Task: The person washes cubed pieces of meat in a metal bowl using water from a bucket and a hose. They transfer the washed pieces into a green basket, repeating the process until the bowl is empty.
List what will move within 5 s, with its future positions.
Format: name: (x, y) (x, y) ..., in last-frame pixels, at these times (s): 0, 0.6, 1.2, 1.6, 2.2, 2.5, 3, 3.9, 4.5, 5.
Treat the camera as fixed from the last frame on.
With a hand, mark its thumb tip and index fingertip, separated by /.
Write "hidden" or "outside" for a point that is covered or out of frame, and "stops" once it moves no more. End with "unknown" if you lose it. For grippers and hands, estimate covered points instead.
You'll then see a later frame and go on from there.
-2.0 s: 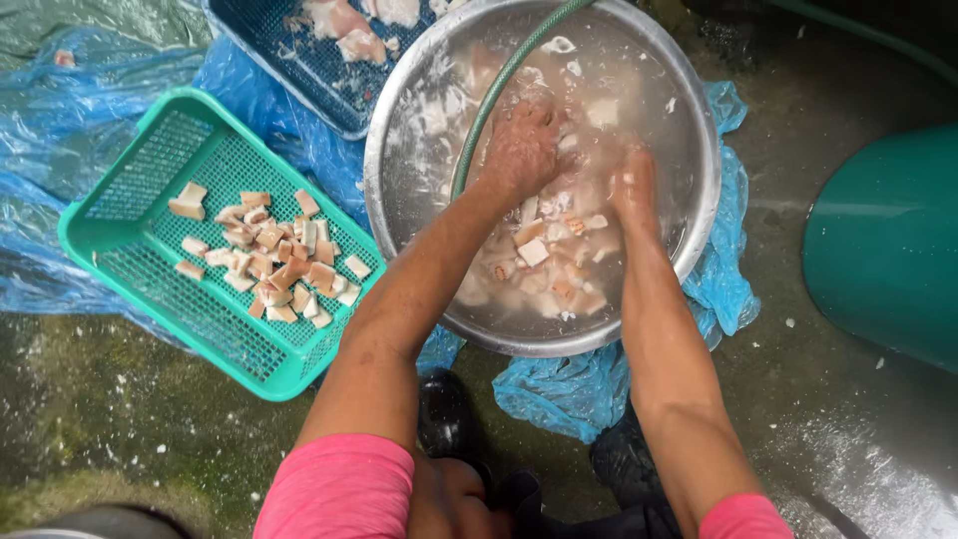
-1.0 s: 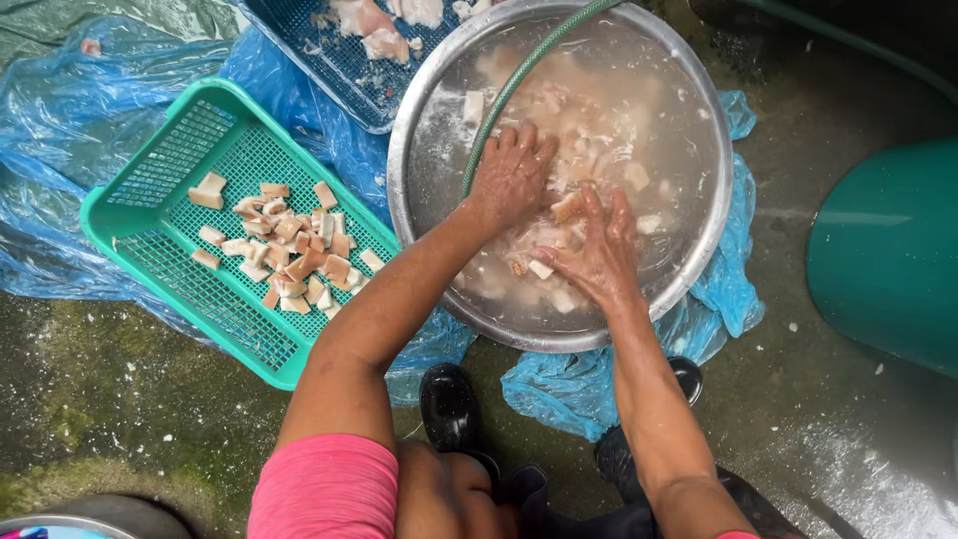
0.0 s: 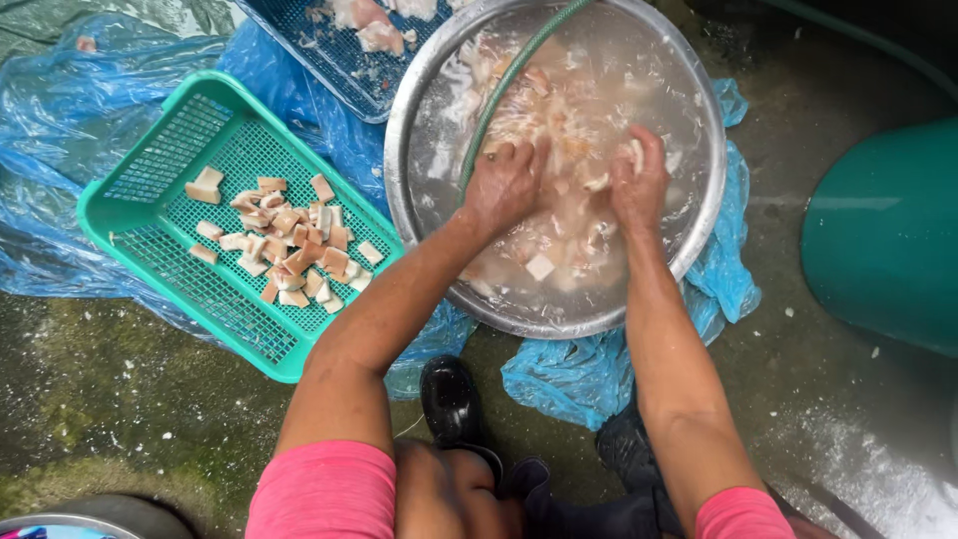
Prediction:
left hand: (545, 211)/(546, 144) (545, 180)/(550, 151) (536, 262)/(558, 183) (568, 198)/(567, 165) (582, 199)/(571, 156) (592, 186)/(585, 149) (568, 193)/(567, 171) (581, 209)/(591, 152) (616, 144)/(612, 115) (621, 153)/(627, 98)
right hand: (612, 160)/(628, 125) (590, 168)/(596, 169) (556, 207)/(573, 166) (600, 171)/(608, 150) (618, 171)/(631, 162) (573, 192)/(607, 158) (600, 190)/(607, 158) (602, 145)/(620, 124) (665, 111)/(651, 94) (639, 119)/(633, 105)

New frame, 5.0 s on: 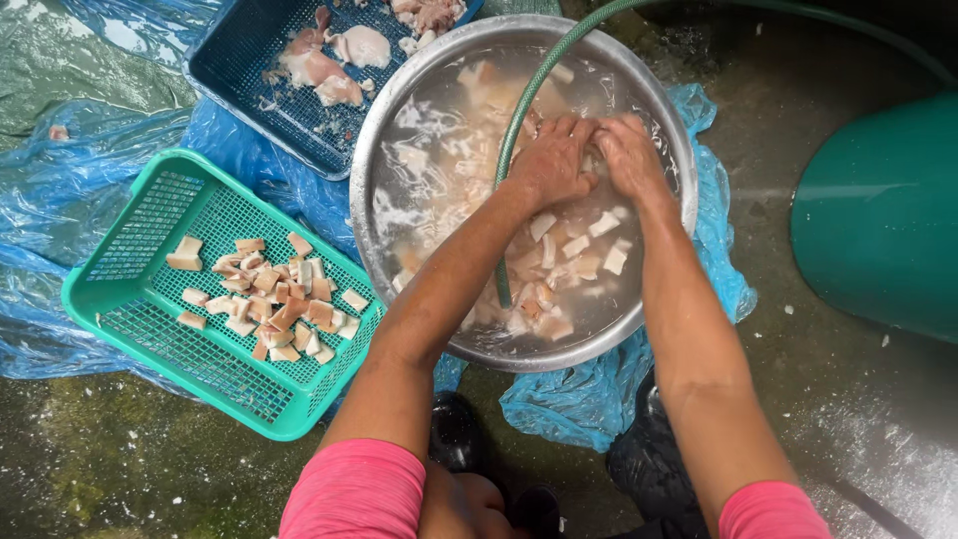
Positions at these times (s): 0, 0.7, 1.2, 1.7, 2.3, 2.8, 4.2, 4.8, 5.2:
green garden hose: (566, 42) (566, 42) (566, 42) (566, 42) (566, 42) (596, 56) stops
handful of cubed meat: (593, 154) (597, 219) (408, 220) (266, 281) (247, 280) hidden hidden hidden hidden
handful of cubed meat: hidden hidden hidden hidden hidden hidden (458, 241) (516, 232) (539, 144)
left hand: (590, 178)/(589, 123) (600, 220)/(604, 211) (376, 231)/(375, 216) (264, 298)/(245, 272) (490, 261)/(450, 171) (478, 235)/(438, 168) (473, 243)/(468, 222) (543, 253)/(536, 223) (543, 160)/(546, 110)
right hand: (605, 140)/(599, 125) (617, 218)/(599, 203) (420, 205)/(394, 201) (298, 258)/(277, 247) (490, 243)/(544, 168) (525, 227)/(549, 167) (530, 279)/(535, 263) (566, 275)/(591, 233) (615, 203)/(621, 192)

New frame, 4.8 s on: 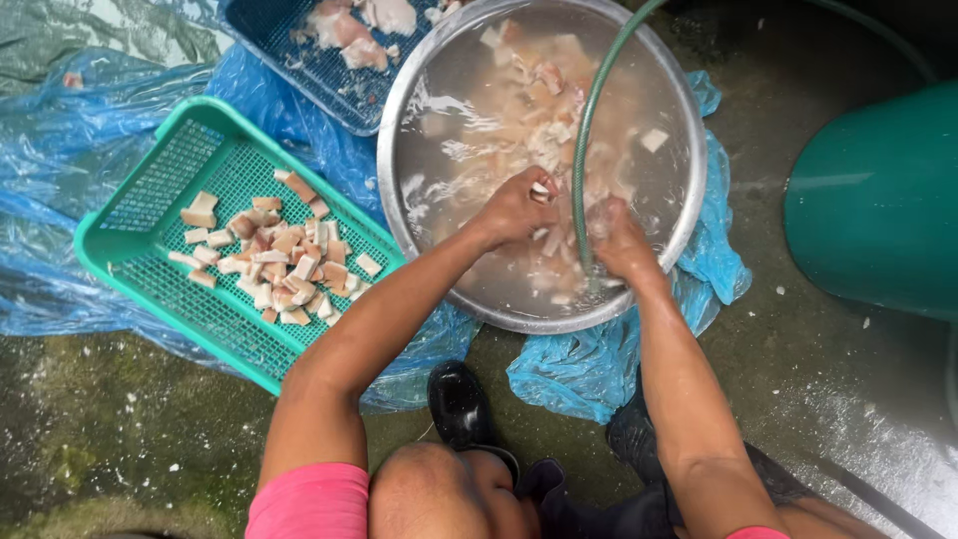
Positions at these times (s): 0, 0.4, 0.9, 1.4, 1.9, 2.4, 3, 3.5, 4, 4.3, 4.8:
handful of cubed meat: (540, 192) (567, 107) (555, 105) (517, 109) (481, 153) (504, 156) (454, 149) (384, 159) (253, 272) (252, 279) hidden
left hand: (564, 215)/(557, 188) (566, 127)/(572, 78) (557, 106)/(556, 79) (528, 98)/(518, 97) (488, 112)/(498, 130) (488, 121)/(492, 127) (434, 131)/(441, 146) (374, 140)/(373, 127) (244, 262)/(232, 242) (380, 229)/(370, 193) (475, 229)/(478, 200)
right hand: (580, 244)/(605, 204) (632, 172)/(637, 162) (577, 199)/(611, 164) (534, 229)/(570, 179) (584, 213)/(590, 202) (518, 137)/(525, 112) (459, 121)/(458, 127) (420, 127)/(401, 121) (256, 224)/(238, 231) (407, 211)/(398, 184) (490, 242)/(483, 176)

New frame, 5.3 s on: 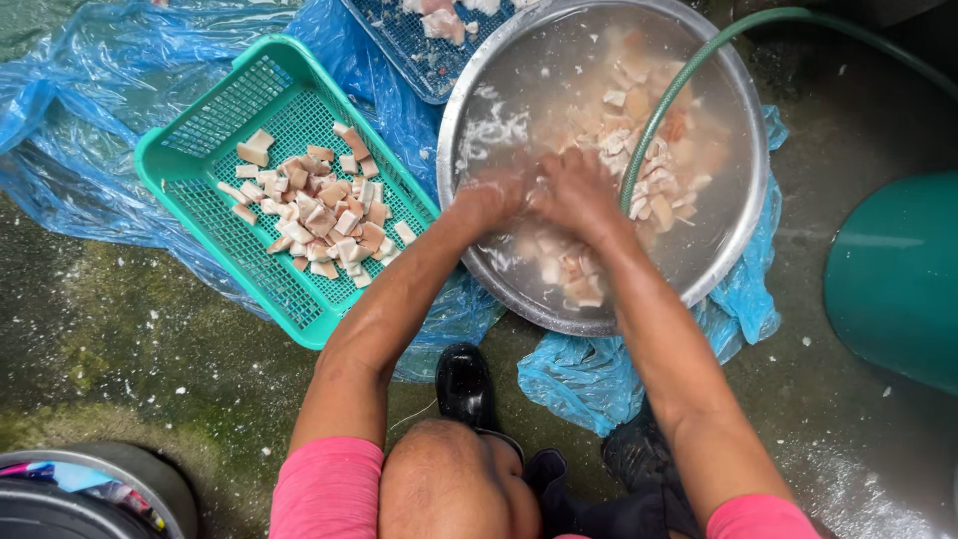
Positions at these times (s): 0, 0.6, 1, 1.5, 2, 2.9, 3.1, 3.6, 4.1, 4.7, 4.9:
handful of cubed meat: hidden hidden hidden hidden hidden hidden hidden (548, 180) (537, 166) (536, 169) (535, 161)
left hand: (520, 204)/(518, 174) (529, 188)/(520, 186) (540, 177)/(516, 162) (538, 169)/(534, 162) (531, 167)/(534, 174) (518, 168)/(496, 170) (527, 179)/(512, 183) (528, 162)/(530, 165) (548, 164)/(536, 160) (552, 169)/(547, 163) (544, 159)/(544, 165)
right hand: (519, 215)/(541, 163) (598, 101)/(620, 50) (610, 68)/(613, 52) (553, 142)/(549, 126) (540, 247)/(559, 204) (579, 263)/(574, 232) (580, 258)/(568, 231) (574, 201)/(588, 179) (558, 153)/(562, 149) (538, 200)/(562, 158) (540, 191)/(553, 166)

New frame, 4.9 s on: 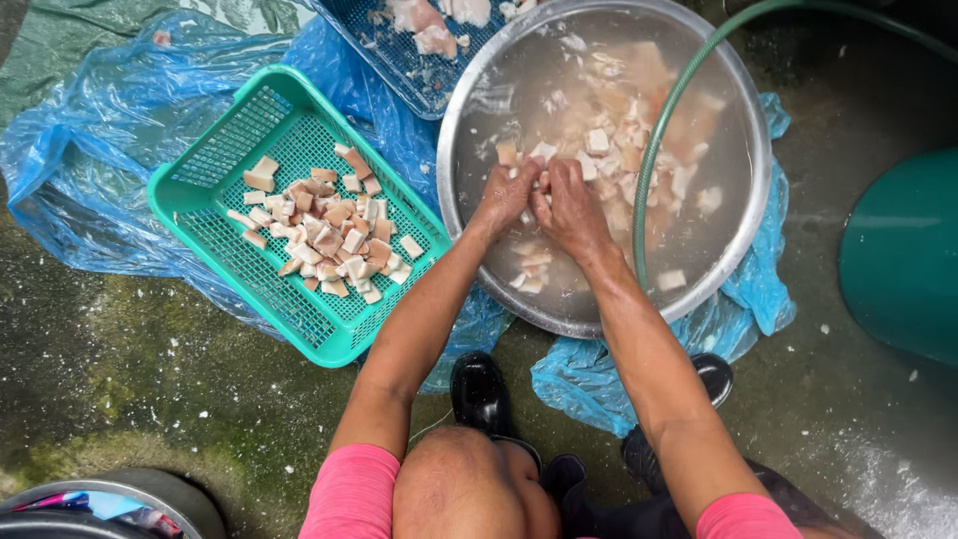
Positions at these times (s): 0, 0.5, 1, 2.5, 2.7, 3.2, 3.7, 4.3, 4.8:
handful of cubed meat: (530, 168) (532, 166) (535, 184) (519, 182) (522, 172) (525, 196) (536, 241) (538, 253) (504, 197)
left hand: (539, 166)/(539, 170) (528, 162)/(523, 155) (533, 165)/(541, 162) (524, 146)/(528, 137) (526, 148)/(525, 154) (533, 178)/(524, 173) (553, 210)/(536, 215) (533, 210)/(539, 226) (481, 155)/(491, 157)
right hand: (537, 198)/(548, 172) (545, 186)/(544, 169) (540, 175)/(548, 159) (587, 173)/(572, 160) (546, 170)/(562, 139) (550, 256)/(568, 226) (525, 296)/(582, 239) (520, 275)/(550, 218) (483, 221)/(495, 172)

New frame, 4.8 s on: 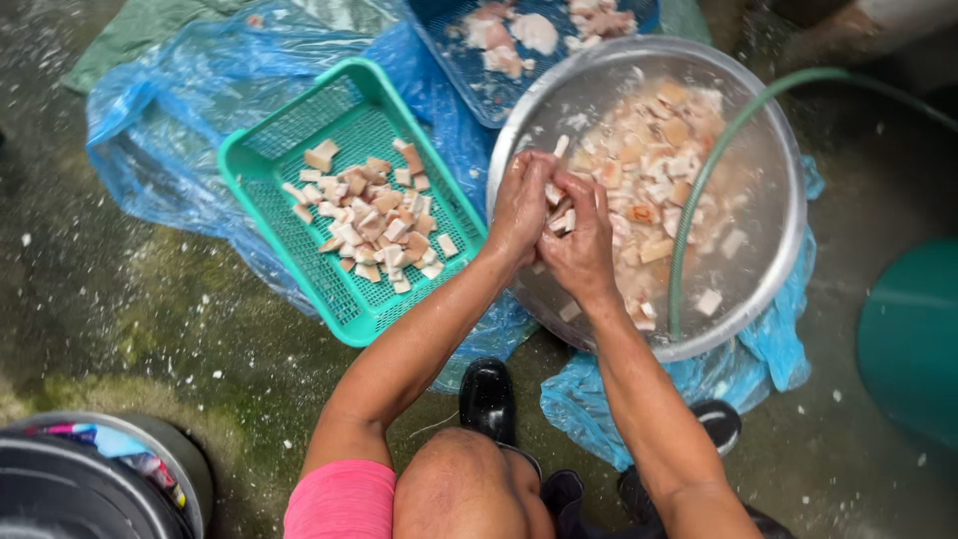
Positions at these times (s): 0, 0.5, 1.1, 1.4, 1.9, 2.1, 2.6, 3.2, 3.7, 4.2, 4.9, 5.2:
handful of cubed meat: (558, 202) (373, 204) (397, 205) hidden hidden hidden hidden hidden hidden hidden hidden hidden
handful of cubed meat: hidden hidden hidden hidden hidden hidden hidden hidden hidden hidden (559, 178) (580, 188)
left hand: (542, 161)/(550, 165) (351, 165)/(362, 161) (593, 204)/(596, 149) (595, 233)/(592, 159) (589, 191)/(572, 144) (601, 195)/(575, 166) (606, 197)/(584, 197) (602, 207)/(585, 209) (575, 220)/(562, 200) (566, 211)/(536, 170) (555, 191)/(538, 169) (567, 194)/(575, 172)
right hand: (536, 221)/(556, 176) (379, 203)/(369, 171) (600, 214)/(638, 180) (602, 228)/(654, 187) (613, 220)/(633, 202) (591, 221)/(629, 182) (591, 222)/(622, 187) (600, 270)/(651, 263) (606, 256)/(600, 262) (593, 267)/(589, 268) (614, 251)/(629, 246) (598, 176)/(601, 153)

